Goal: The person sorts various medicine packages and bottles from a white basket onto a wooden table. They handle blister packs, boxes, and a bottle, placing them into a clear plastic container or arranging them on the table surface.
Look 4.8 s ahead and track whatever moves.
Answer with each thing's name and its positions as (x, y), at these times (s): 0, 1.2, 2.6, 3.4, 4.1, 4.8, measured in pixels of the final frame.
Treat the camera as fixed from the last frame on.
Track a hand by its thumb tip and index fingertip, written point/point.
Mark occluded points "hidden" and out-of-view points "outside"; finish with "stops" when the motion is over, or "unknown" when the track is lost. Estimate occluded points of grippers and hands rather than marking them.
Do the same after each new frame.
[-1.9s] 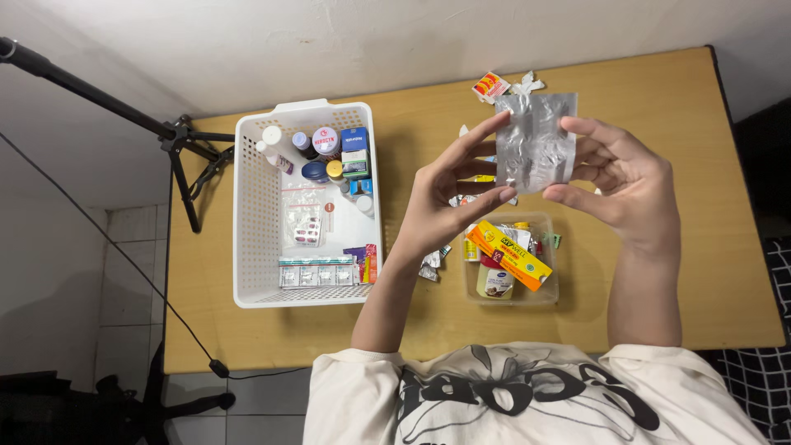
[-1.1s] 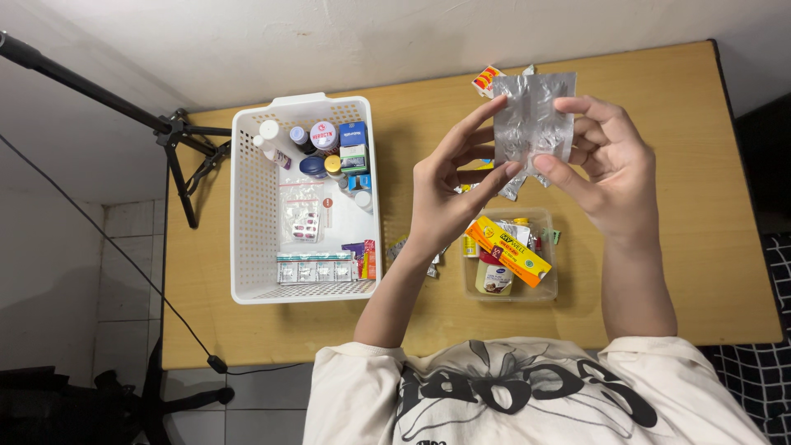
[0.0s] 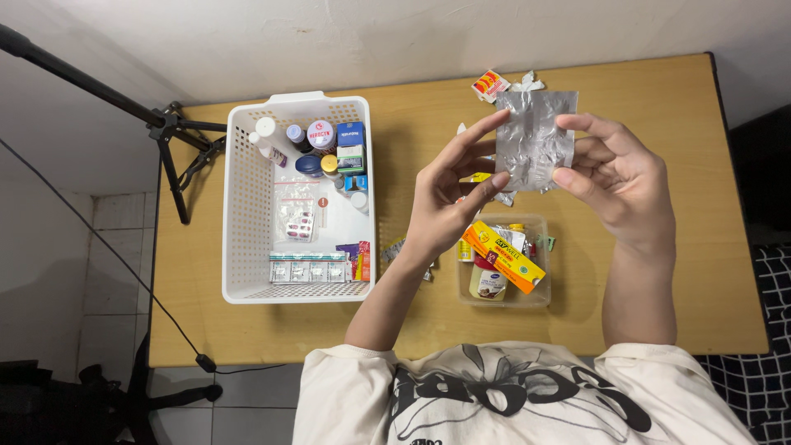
silver foil medicine strip with teal stripe: (535, 140) (473, 174) (329, 248) (313, 257) (296, 267) (296, 267)
silver Tremenza strip with green edge: hidden hidden (453, 176) (460, 186) (464, 192) (506, 162)
left hand: (509, 180)/(500, 113) (453, 165)/(449, 141) (307, 177)/(310, 166) (345, 181)/(349, 171) (356, 192)/(359, 184) (477, 171)/(475, 162)
right hand: (560, 173)/(567, 119) (502, 178)/(503, 158) (349, 247)/(338, 231) (439, 204)/(434, 196) (472, 200)/(475, 188) (527, 173)/(536, 141)

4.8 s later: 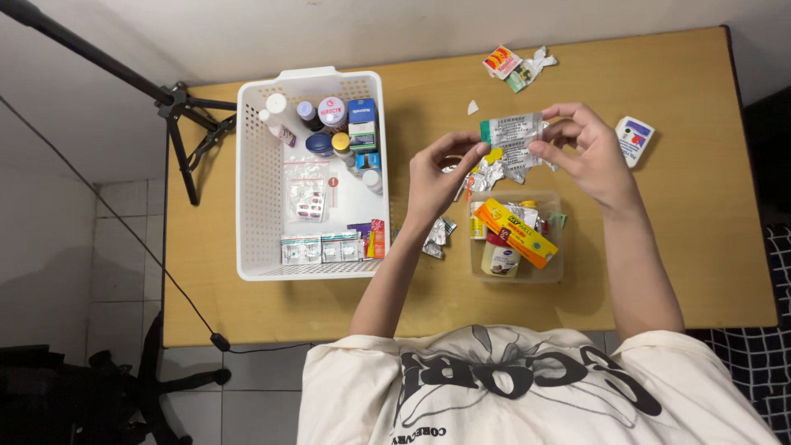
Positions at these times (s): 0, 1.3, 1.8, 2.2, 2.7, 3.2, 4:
silver Tremenza strip with green edge: (513, 138) (531, 144) (535, 144) (537, 140) (510, 113) (530, 142) (528, 137)
left hand: (483, 150)/(481, 141) (493, 141)/(491, 141) (492, 147)/(495, 144) (488, 144)/(493, 139) (489, 141)/(494, 118) (508, 139)/(511, 117) (501, 143)/(490, 122)
right hand: (533, 151)/(542, 118) (570, 121)/(561, 126) (576, 123)/(568, 127) (579, 119)/(573, 125) (519, 141)/(518, 127) (545, 141)/(551, 107) (550, 136)/(550, 128)

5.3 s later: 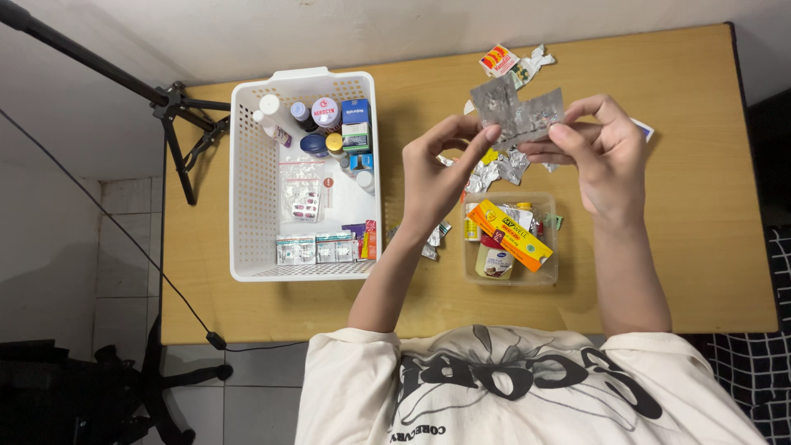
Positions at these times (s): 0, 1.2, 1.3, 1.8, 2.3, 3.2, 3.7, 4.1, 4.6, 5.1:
silver Tremenza strip with green edge: (515, 114) (463, 122) (438, 128) (345, 199) (376, 241) (349, 257) stops
blue foil medicine strip with yellow edge: hidden hidden hidden hidden (446, 179) (446, 179) (458, 184) (464, 168) (508, 152) (505, 145)
left hand: (497, 131)/(491, 126) (473, 158)/(474, 122) (451, 154)/(458, 123) (342, 192)/(341, 177) (357, 220)/(369, 208) (359, 171)/(361, 163) (375, 179)/(377, 165) (427, 176)/(420, 153) (495, 175)/(483, 170) (474, 155)/(474, 148)
right hand: (563, 127)/(565, 120) (488, 169)/(496, 156) (476, 169)/(480, 157) (389, 194)/(384, 181) (405, 220)/(400, 216) (465, 165)/(470, 158) (466, 193)/(474, 170) (479, 179)/(486, 164) (534, 157)/(534, 138) (542, 147)/(545, 132)

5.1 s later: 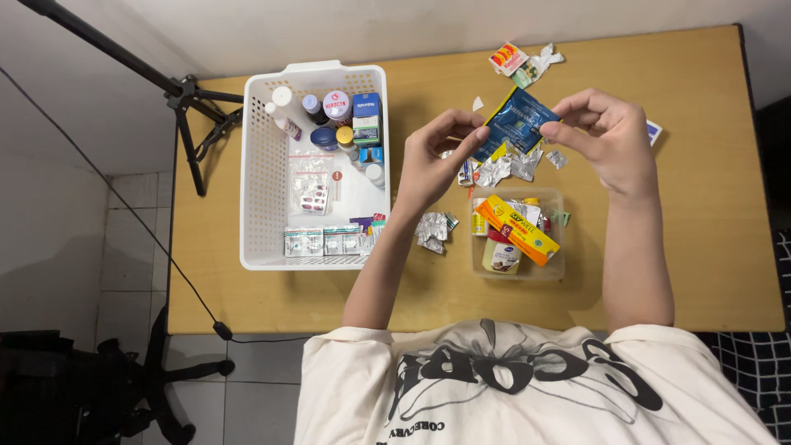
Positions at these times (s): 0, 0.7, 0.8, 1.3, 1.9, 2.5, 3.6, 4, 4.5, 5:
blue foil medicine strip with yellow edge: (514, 124) (528, 127) (529, 129) (536, 122) (506, 121) (519, 135) (557, 88) (559, 94) (544, 103) (467, 134)
left hand: (484, 134)/(483, 128) (499, 121)/(498, 117) (500, 123)/(497, 123) (486, 113)/(494, 91) (476, 128)/(484, 97) (501, 140)/(488, 102) (486, 124)/(483, 119) (486, 123)/(487, 124) (483, 120)/(477, 117) (467, 172)/(467, 121)
right hand: (550, 127)/(553, 113) (557, 108)/(559, 99) (561, 110)/(563, 104) (579, 98)/(578, 102) (536, 119)/(546, 98) (535, 153)/(552, 102) (587, 111)/(582, 121) (589, 117)/(584, 128) (572, 128)/(575, 132) (472, 145)/(482, 140)

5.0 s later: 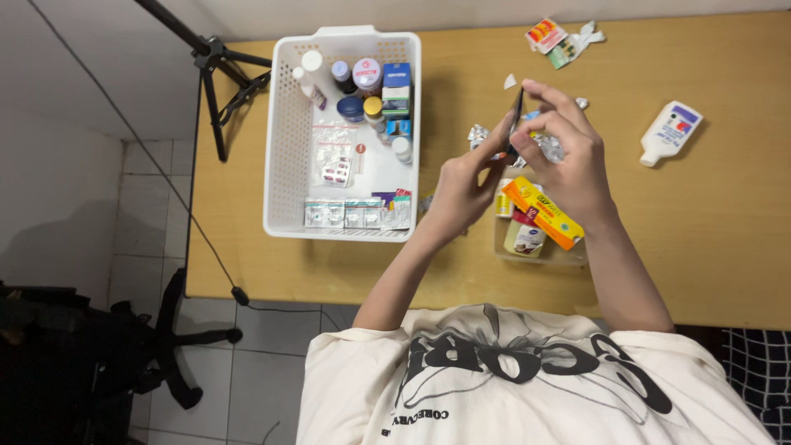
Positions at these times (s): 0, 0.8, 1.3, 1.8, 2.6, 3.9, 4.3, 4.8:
blue foil medicine strip with yellow edge: (514, 124) (386, 197) (410, 218) (412, 224) (383, 219) stops
small silver blister pack: (493, 155) (493, 155) (493, 155) (493, 155) (493, 155) (541, 145) (559, 181) (533, 208)
left hand: (503, 164)/(510, 111) (363, 195)/(365, 177) (374, 187)/(380, 173) (379, 188)/(382, 175) (391, 158)/(394, 142) (527, 151)/(528, 139) (489, 172)/(489, 157) (469, 187)/(469, 175)
right hand: (514, 135)/(524, 132) (405, 197)/(393, 177) (411, 217)/(402, 209) (419, 224)/(410, 212) (508, 181)/(505, 173) (564, 165)/(566, 163) (580, 188)/(581, 175) (544, 205)/(545, 201)

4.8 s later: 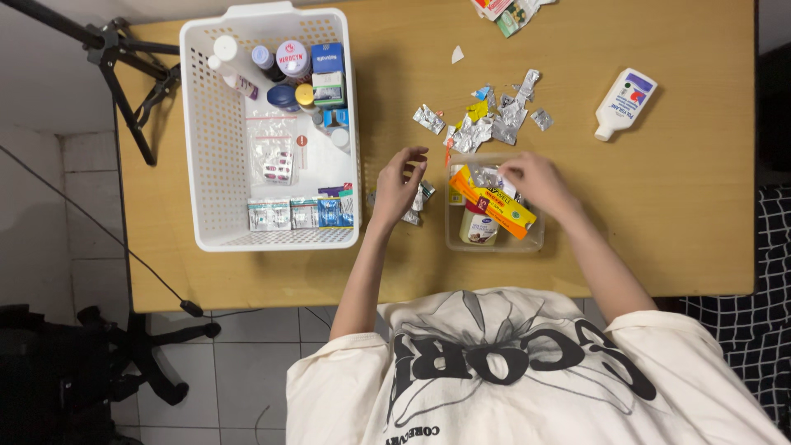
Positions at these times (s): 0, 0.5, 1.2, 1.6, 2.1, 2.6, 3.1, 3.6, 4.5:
orange and silver foil pill strip: (515, 109) (509, 103) (522, 96) (518, 107) (509, 169) (500, 173) stops
small silver foil scrap: (541, 120) (541, 120) (541, 120) (541, 120) (541, 120) (541, 120) (544, 115) (515, 181) hidden
small orange-edged foil scrap: (449, 153) (449, 153) (449, 153) (449, 153) (449, 153) (449, 153) (449, 153) (449, 153) (440, 124)
left hand: (424, 163)/(424, 150) (425, 155)/(427, 142) (481, 140)/(466, 102) (472, 127)/(456, 116) (451, 144)/(449, 124) (446, 150)/(444, 138) (433, 152)/(434, 143) (438, 154)/(439, 147) (440, 144)/(438, 134)
right hand: (505, 171)/(506, 166) (500, 148)/(506, 106) (550, 102)/(554, 84) (552, 107)/(554, 96) (539, 176)/(543, 159) (544, 121)/(555, 109) (542, 124)/(550, 113) (509, 186)/(508, 176) (480, 130)/(492, 111)

